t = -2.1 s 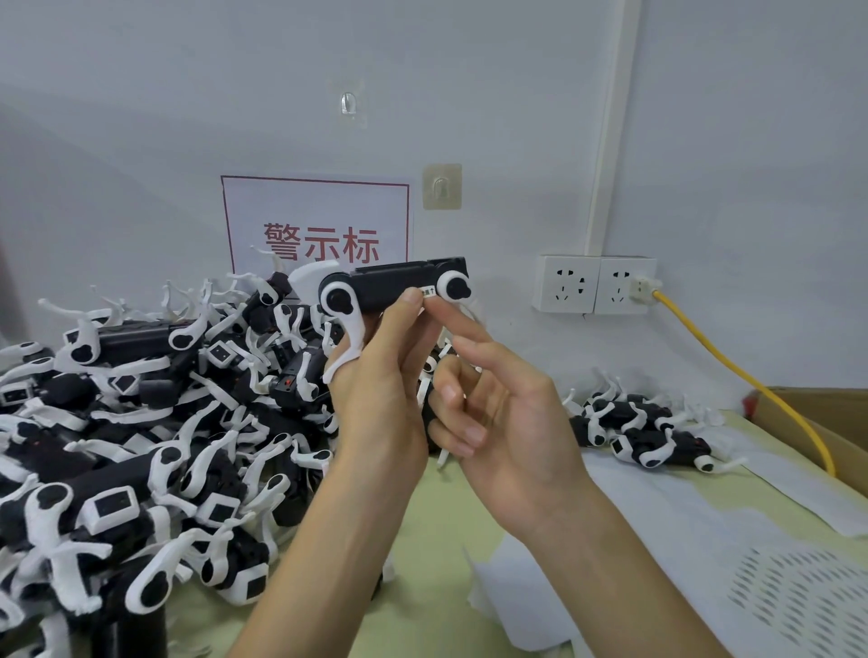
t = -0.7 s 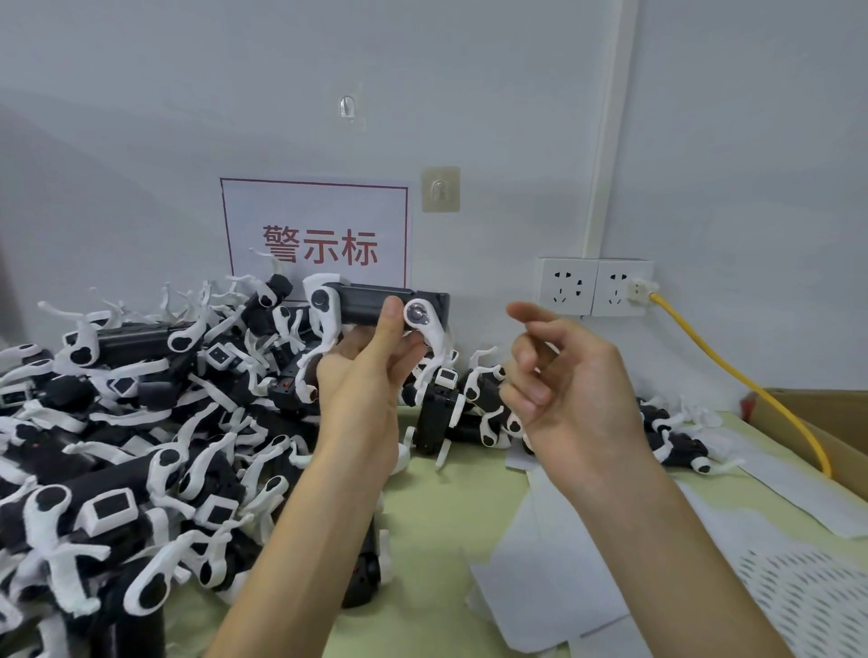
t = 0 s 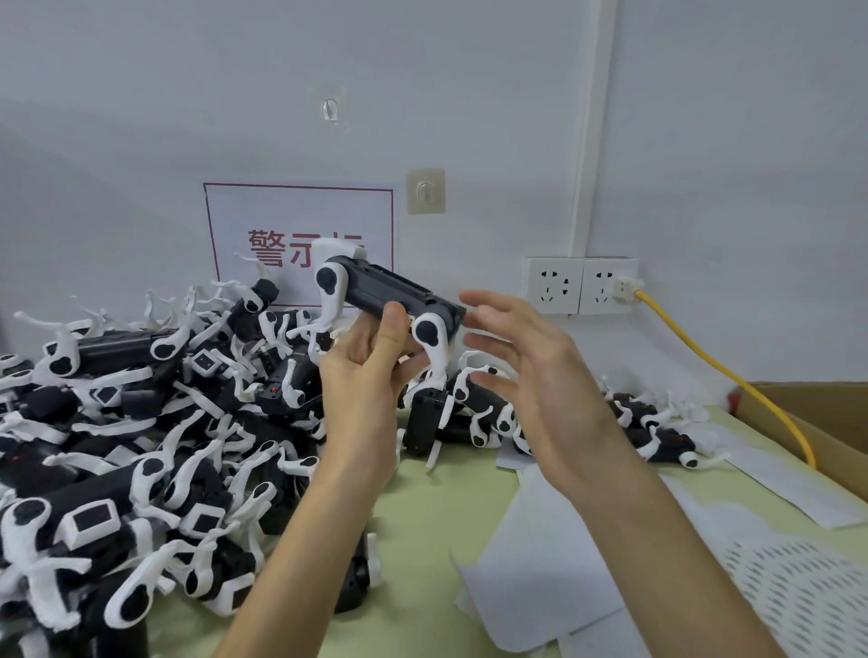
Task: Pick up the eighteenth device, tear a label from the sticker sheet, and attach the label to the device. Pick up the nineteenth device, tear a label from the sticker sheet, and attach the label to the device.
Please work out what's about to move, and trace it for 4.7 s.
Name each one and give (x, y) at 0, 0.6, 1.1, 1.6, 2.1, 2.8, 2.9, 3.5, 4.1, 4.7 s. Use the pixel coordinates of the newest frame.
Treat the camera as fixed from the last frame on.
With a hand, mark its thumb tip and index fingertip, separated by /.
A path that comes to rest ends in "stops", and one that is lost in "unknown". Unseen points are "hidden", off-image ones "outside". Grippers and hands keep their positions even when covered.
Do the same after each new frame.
black and white robot dog toy: (393, 297) (465, 319) outside hidden hidden hidden hidden hidden hidden hidden
black and white robot dog toy: (355, 573) (355, 573) (355, 573) (367, 568) (503, 425) (509, 384) (502, 379) (508, 375) (501, 377) (497, 370)
left hand: (401, 304)/(416, 329) (435, 370)/(456, 346) (378, 464)/(367, 452) (379, 478)/(371, 499) (415, 335)/(432, 349) (398, 325)/(395, 330) (411, 331)/(401, 331) (498, 372)/(507, 365) (494, 377)/(499, 359) (485, 363)/(493, 352)
right hand: (470, 317)/(452, 305) (501, 323)/(500, 321) outside (759, 327)/(747, 297) (570, 322)/(541, 322) (470, 361)/(452, 342) (468, 360)/(461, 327) (494, 321)/(486, 332) (497, 325)/(482, 336) (497, 330)/(478, 325)

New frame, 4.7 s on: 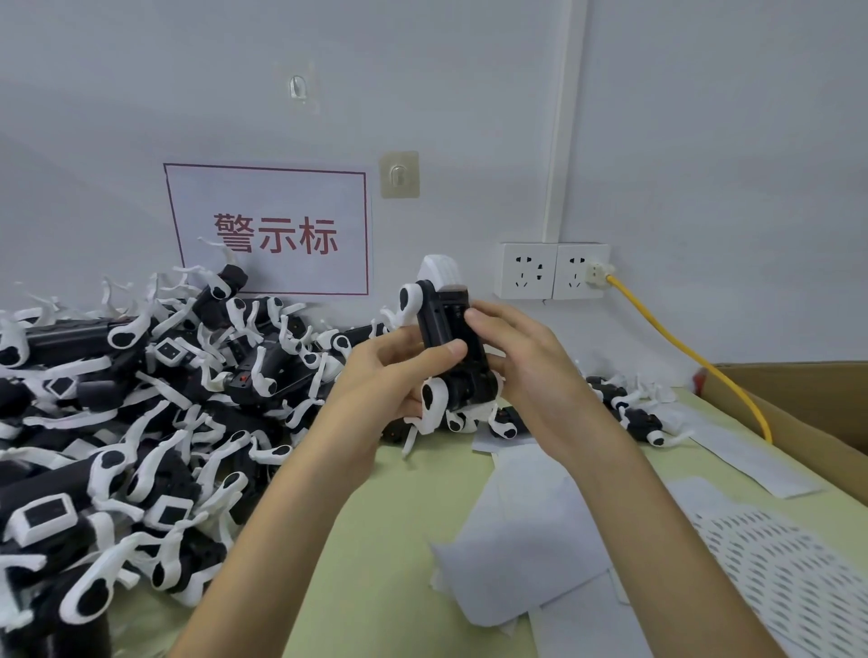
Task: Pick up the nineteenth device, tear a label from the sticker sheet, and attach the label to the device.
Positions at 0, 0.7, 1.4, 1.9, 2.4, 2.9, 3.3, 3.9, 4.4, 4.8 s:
black and white robot dog toy: (452, 343) (426, 329) (429, 328) (386, 334) (365, 328) (357, 331) (394, 365) (404, 357) (393, 339) (404, 345)
small white sticker sheet: (519, 543) (519, 543) (519, 543) (519, 543) (519, 543) (467, 509) (466, 432) (472, 406) (454, 396) (455, 405)
left hand: (456, 345)/(464, 335) (426, 320)/(445, 318) (415, 311)/(446, 316) (393, 314)/(401, 326) (348, 279)/(370, 291) (336, 286)/(376, 295) (417, 323)/(440, 330) (409, 330)/(451, 347) (405, 323)/(434, 325) (418, 325)/(438, 330)
right hand: (468, 313)/(450, 309) (454, 329)/(441, 308) (457, 329)/(447, 317) (461, 405)/(449, 401) (449, 531)/(428, 531) (448, 486)/(418, 477) (473, 341)/(474, 326) (447, 345)/(447, 325) (440, 329)/(445, 316) (436, 322)/(451, 324)

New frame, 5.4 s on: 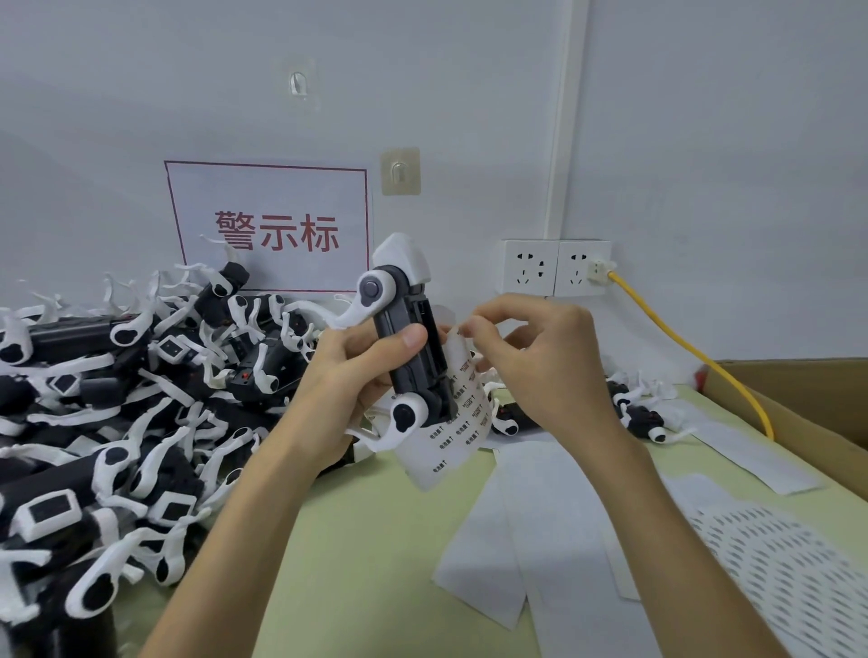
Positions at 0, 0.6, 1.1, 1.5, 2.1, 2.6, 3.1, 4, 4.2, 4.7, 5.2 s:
black and white robot dog toy: (410, 345) (407, 340) (382, 331) (389, 331) (387, 327) (380, 317) (390, 322) (409, 341) (417, 346) (396, 319) (404, 317)
small white sticker sheet: (452, 414) (455, 412) (421, 486) (538, 524) stops
small white label: hidden hidden (490, 304) (464, 337) (460, 342) (455, 314) (456, 299) (471, 333) (470, 320) (468, 288) (461, 298)
left hand: (415, 334)/(442, 334) (411, 329)/(442, 336) (394, 308)/(415, 325) (383, 297)/(429, 320) (386, 300)/(427, 317) (371, 280)/(420, 291) (404, 294)/(443, 300) (410, 321)/(451, 331) (423, 331)/(464, 335) (383, 290)/(450, 293) (407, 292)/(450, 299)
right hand: (471, 319)/(466, 334) (464, 329)/(461, 337) (491, 294)/(495, 307) (469, 319)/(482, 319) (472, 328)/(494, 330) (488, 289)/(475, 312) (464, 292)/(465, 305) (471, 337)/(486, 345) (473, 340)/(487, 347) (466, 295)/(465, 295) (465, 301)/(471, 307)

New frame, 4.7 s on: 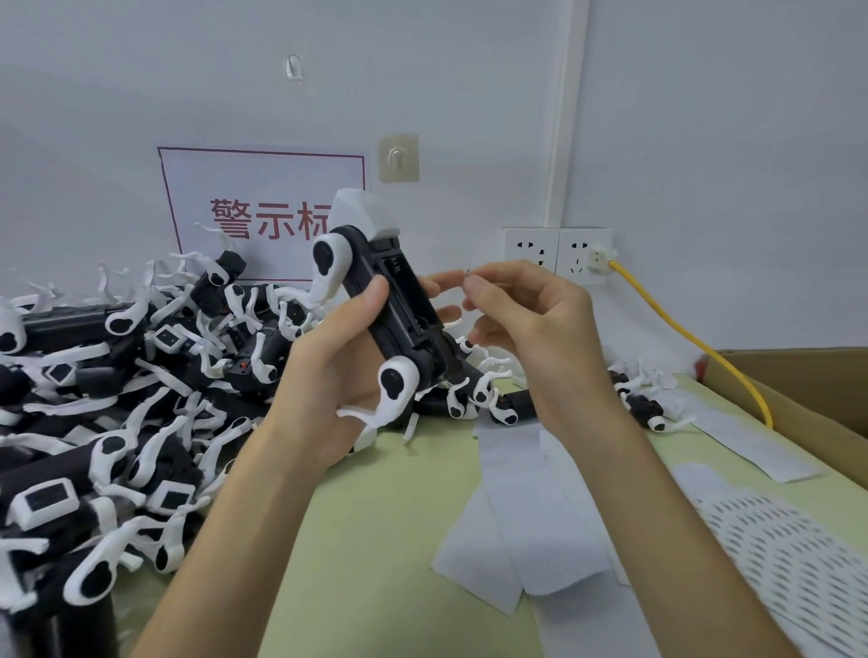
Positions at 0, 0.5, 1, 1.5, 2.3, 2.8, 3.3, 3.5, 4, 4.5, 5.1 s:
black and white robot dog toy: (395, 305) (403, 303) (346, 285) (343, 261) (349, 265) (338, 270) (340, 269) (340, 269) (326, 277) (327, 279) (321, 287)
small white label: (468, 274) (461, 284) (442, 256) (368, 273) (378, 271) (369, 276) (371, 275) (372, 277) (357, 280) (360, 284) (353, 293)
left hand: (382, 275)/(449, 279) (405, 278)/(449, 285) (355, 268)/(365, 265) (349, 261)/(382, 277) (373, 268)/(388, 305) (367, 270)/(372, 317) (372, 273)/(375, 314) (372, 272)/(374, 306) (350, 277)/(352, 308) (351, 278)/(354, 307) (343, 284)/(336, 319)
right hand: (466, 281)/(465, 282) (465, 287)/(471, 294) (458, 282)/(436, 266) (389, 331)/(354, 282) (402, 322)/(365, 282) (395, 330)/(355, 290) (396, 325)/(356, 288) (395, 329)/(356, 289) (379, 338)/(339, 294) (377, 343)/(341, 295) (369, 355)/(335, 307)

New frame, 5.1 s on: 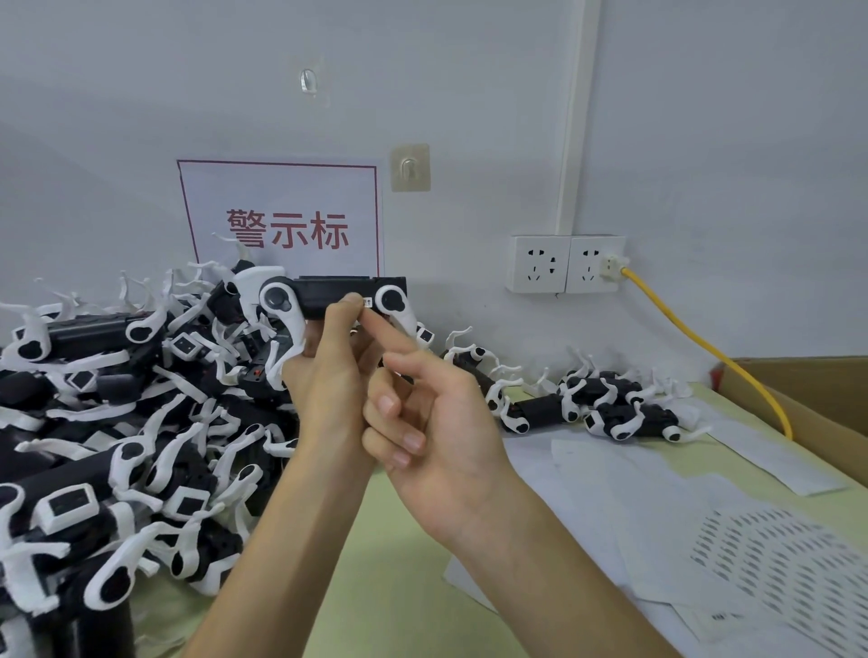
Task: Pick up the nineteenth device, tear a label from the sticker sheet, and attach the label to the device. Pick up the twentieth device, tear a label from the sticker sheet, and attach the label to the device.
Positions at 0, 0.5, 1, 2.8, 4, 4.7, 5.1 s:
black and white robot dog toy: (335, 297) (350, 296) (372, 293) hidden hidden hidden hidden
black and white robot dog toy: hidden hidden hidden (339, 438) (407, 342) (476, 332) (421, 323)
left hand: (356, 294)/(349, 328) (372, 292)/(377, 320) (391, 291)/(405, 304) (359, 453)/(346, 400) (395, 301)/(394, 297) (467, 332)/(443, 269) (390, 287)/(379, 270)
right hand: (382, 364)/(349, 317) (387, 369)/(352, 341) (476, 312)/(452, 293) (844, 308)/(835, 268) (412, 360)/(419, 320) (487, 283)/(479, 326) (421, 343)/(434, 312)

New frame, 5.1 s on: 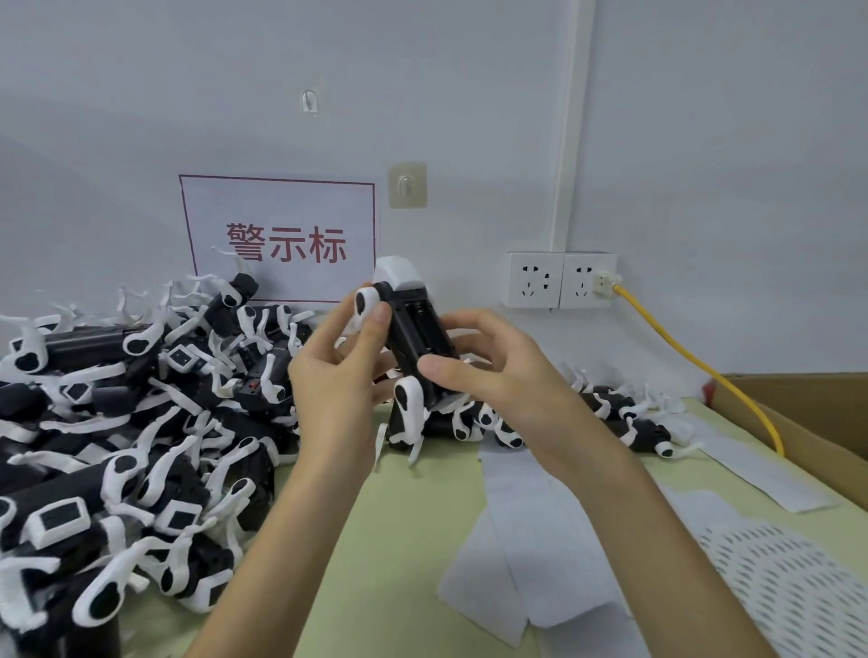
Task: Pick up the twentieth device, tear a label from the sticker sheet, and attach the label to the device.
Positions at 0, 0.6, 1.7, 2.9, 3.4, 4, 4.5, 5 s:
black and white robot dog toy: (415, 339) (413, 350) (406, 376) (390, 341) (397, 336) (421, 345) (381, 344) (380, 337)
small white sticker sheet: (545, 540) (545, 540) (532, 331) (486, 379) (486, 385) (489, 412) (467, 464) (467, 464)
small white label: hidden hidden hidden hidden hidden (477, 370) (482, 333) (470, 332)
left hand: (386, 304)/(375, 286) (379, 322)/(440, 341) (396, 325)/(418, 336) (454, 377)/(431, 340) (453, 371)/(439, 350) (457, 382)/(451, 357) (434, 375)/(430, 347) (427, 357)/(427, 329)
right hand: (415, 360)/(428, 329) (440, 354)/(429, 330) (530, 343)/(522, 327) (456, 358)/(455, 348) (455, 366)/(460, 356) (480, 356)/(475, 358) (488, 336)/(486, 319) (475, 335)/(469, 295)

